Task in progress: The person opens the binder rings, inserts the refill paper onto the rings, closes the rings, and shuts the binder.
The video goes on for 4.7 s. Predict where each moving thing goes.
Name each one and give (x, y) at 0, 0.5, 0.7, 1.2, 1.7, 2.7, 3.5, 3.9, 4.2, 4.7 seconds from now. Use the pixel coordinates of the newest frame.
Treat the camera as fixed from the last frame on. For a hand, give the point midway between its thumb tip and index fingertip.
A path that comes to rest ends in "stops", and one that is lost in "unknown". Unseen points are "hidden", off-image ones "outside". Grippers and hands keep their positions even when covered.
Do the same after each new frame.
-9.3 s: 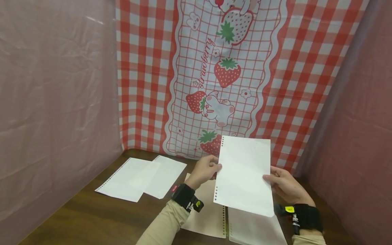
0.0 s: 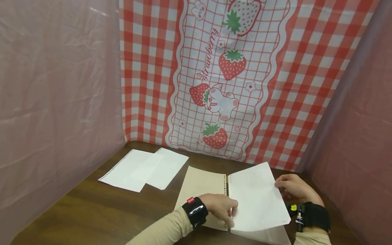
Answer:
white punched refill sheet: (257, 199) (257, 199) (257, 200) (257, 201) (258, 202) (258, 206) (251, 208) stops
left hand: (236, 219) (237, 223) (237, 223) (241, 218) (237, 202) (242, 194) (234, 207) (229, 201) (210, 202) (215, 201)
right hand: (277, 184) (276, 185) (277, 186) (278, 188) (276, 189) (280, 196) (229, 186) (230, 191) (228, 194) (230, 197)

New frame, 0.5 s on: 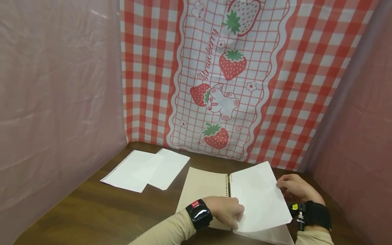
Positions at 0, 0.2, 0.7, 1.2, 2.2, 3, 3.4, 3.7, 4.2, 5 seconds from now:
white punched refill sheet: (258, 199) (259, 200) (259, 200) (260, 202) (260, 206) (253, 208) stops
left hand: (239, 222) (239, 223) (243, 218) (239, 202) (244, 193) (236, 207) (231, 201) (212, 202) (216, 201) (219, 197)
right hand: (278, 184) (278, 185) (280, 187) (278, 189) (282, 195) (230, 186) (231, 191) (230, 194) (231, 197) (234, 195)

